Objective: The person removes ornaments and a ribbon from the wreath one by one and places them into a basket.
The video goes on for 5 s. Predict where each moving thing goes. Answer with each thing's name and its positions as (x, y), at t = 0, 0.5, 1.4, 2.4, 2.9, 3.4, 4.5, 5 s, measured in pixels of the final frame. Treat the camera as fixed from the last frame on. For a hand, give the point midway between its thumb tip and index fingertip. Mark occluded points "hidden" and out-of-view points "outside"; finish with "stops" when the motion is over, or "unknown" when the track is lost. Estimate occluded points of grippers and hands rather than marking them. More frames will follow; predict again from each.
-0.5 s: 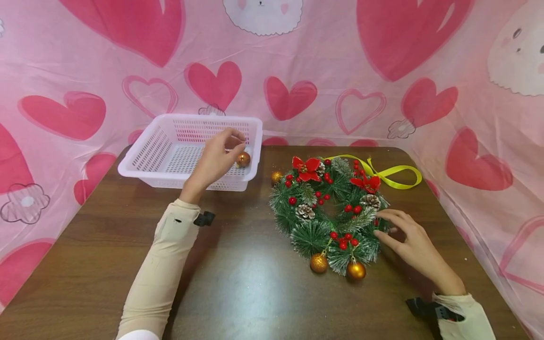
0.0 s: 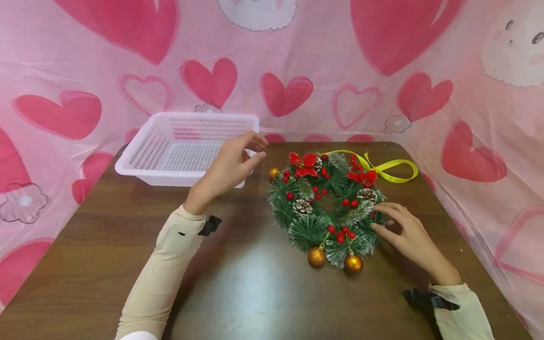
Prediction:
glittery gold ball ornament: (317, 257) (317, 257) (319, 257) (317, 262) (316, 262) (319, 254) (326, 240) (328, 237)
left hand: (266, 150) (298, 202) (326, 262) (317, 266) (318, 264) (320, 256) (330, 243) (333, 240)

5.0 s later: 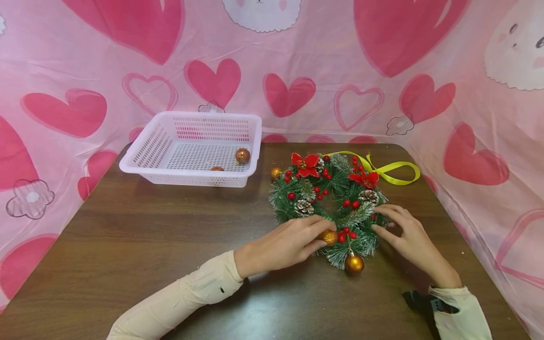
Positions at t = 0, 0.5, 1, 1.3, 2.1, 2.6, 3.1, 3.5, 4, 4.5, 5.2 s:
glittery gold ball ornament: (329, 237) (329, 230) (319, 209) (309, 195) (277, 161) (253, 144) (230, 136) (220, 137) (216, 142) (219, 148) (240, 167)
left hand: (333, 240) (335, 235) (325, 214) (314, 199) (281, 163) (257, 145) (231, 133) (222, 134) (217, 139) (220, 146) (221, 149)

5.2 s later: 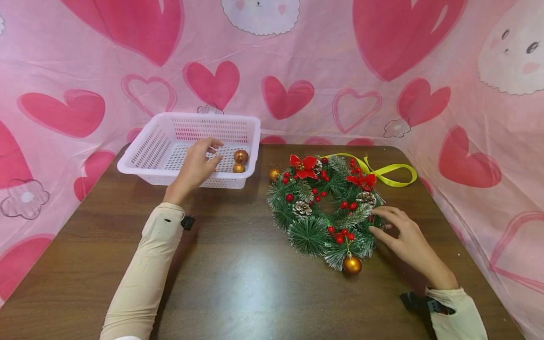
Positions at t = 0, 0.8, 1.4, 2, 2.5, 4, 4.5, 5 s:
smooth gold ball ornament: (352, 264) (352, 264) (352, 264) (352, 264) (352, 264) hidden (348, 255) (352, 243)
left hand: (220, 150) (235, 150) (272, 172) (310, 217) (340, 241) (348, 272) (352, 262) (356, 254)

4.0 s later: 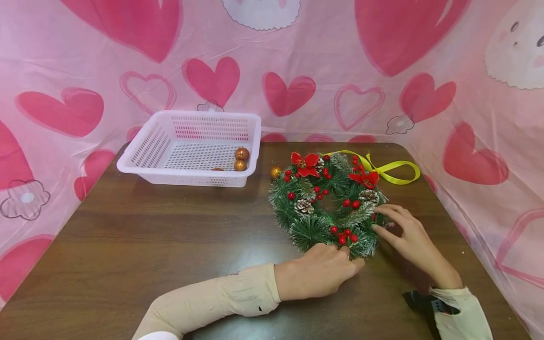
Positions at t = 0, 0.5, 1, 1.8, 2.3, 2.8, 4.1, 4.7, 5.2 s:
smooth gold ball ornament: hidden (351, 255) (355, 243) (360, 225) (354, 213) (356, 217) (284, 151) (235, 149) (217, 152)
left hand: (352, 272) (355, 261) (359, 254) (365, 229) (358, 213) (359, 216) (286, 151) (235, 150) (217, 152)
right hand: (376, 220) (376, 220) (376, 220) (375, 220) (375, 221) (375, 221) (376, 216) (386, 178) (384, 169)

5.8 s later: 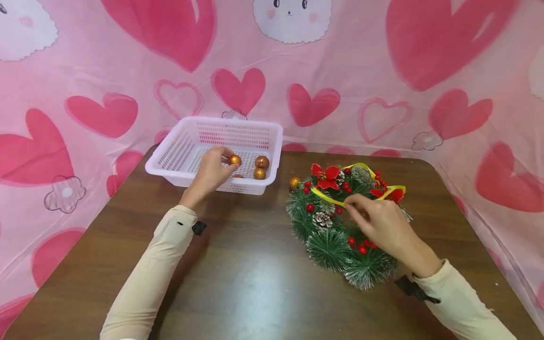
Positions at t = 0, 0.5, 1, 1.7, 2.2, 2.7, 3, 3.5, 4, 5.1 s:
textured gold ball ornament: (295, 182) (295, 182) (295, 182) (295, 182) (295, 182) (297, 185) (298, 187) (297, 190) (296, 194) (301, 187)
yellow ribbon: (350, 205) (343, 226) (363, 225) stops
left hand: (234, 161) (232, 164) (233, 169) (258, 157) (300, 178) (304, 184) (301, 187) (299, 190) (298, 193) (304, 188)
right hand: (348, 209) (340, 220) (361, 227) (373, 232) (376, 237) (381, 237) (384, 238) (385, 238) (414, 218) (412, 226)

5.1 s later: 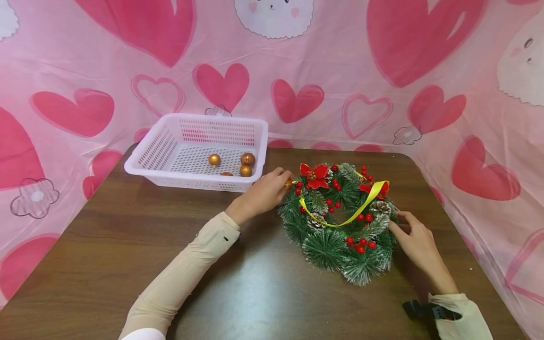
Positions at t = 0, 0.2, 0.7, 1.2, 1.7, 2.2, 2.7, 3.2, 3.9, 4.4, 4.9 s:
textured gold ball ornament: (287, 183) (286, 181) (287, 180) (286, 182) (284, 173) (289, 175) (292, 174) (289, 170) (273, 153) (252, 139) (240, 136)
left hand: (291, 184) (290, 182) (287, 182) (289, 184) (288, 176) (293, 179) (296, 177) (294, 173) (279, 157) (257, 141) (245, 136)

